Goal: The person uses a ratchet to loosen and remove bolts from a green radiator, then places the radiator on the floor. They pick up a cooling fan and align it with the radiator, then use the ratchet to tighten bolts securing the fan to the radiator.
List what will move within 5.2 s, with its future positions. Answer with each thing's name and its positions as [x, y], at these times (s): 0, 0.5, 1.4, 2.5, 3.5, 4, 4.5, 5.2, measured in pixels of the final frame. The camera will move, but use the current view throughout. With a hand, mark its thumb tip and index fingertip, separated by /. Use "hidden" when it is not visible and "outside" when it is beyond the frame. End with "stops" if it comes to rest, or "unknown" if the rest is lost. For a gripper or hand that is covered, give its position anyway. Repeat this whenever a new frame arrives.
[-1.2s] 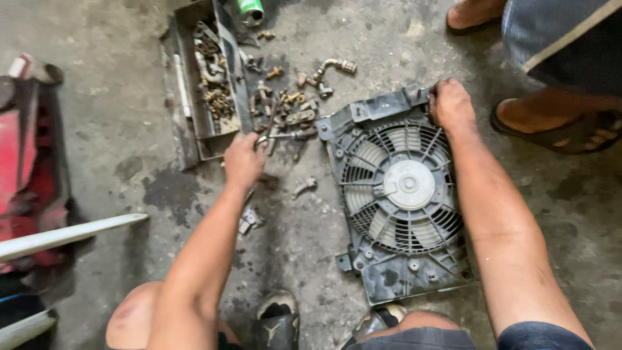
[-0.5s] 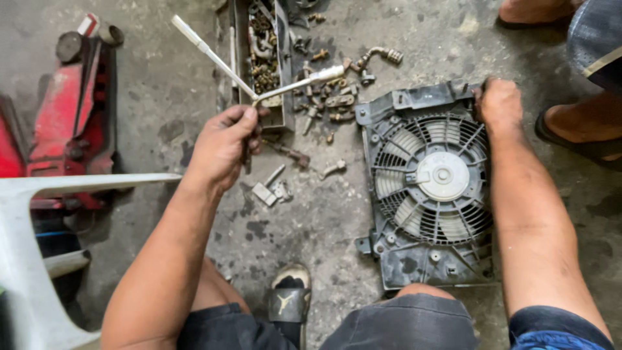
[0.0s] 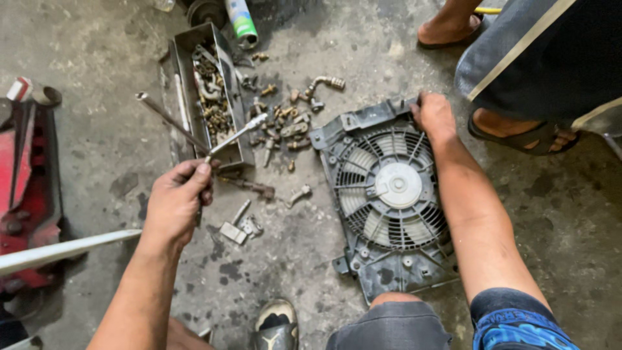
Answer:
Y-shaped metal socket wrench: [210, 155] [216, 152] [217, 151] [218, 150] [217, 153] [223, 153] [230, 152] [273, 137]
left hand: [208, 166]/[217, 166] [216, 162]/[224, 162] [214, 162]/[222, 163] [216, 161]/[224, 161] [215, 163]/[223, 164] [220, 163]/[226, 165] [226, 163]/[233, 165] [272, 147]/[282, 148]

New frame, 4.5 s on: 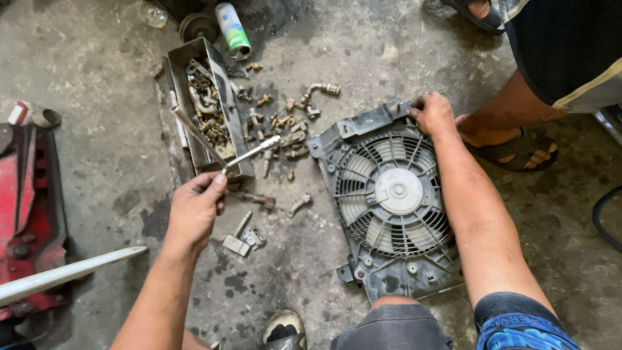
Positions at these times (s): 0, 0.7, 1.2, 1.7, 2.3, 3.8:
Y-shaped metal socket wrench: [226, 166] [269, 149] [269, 152] [271, 154] [268, 158] [265, 162]
left hand: [223, 178]/[230, 179] [268, 159]/[278, 159] [267, 163]/[277, 161] [270, 166]/[279, 163] [266, 170]/[277, 168] [263, 173]/[274, 172]

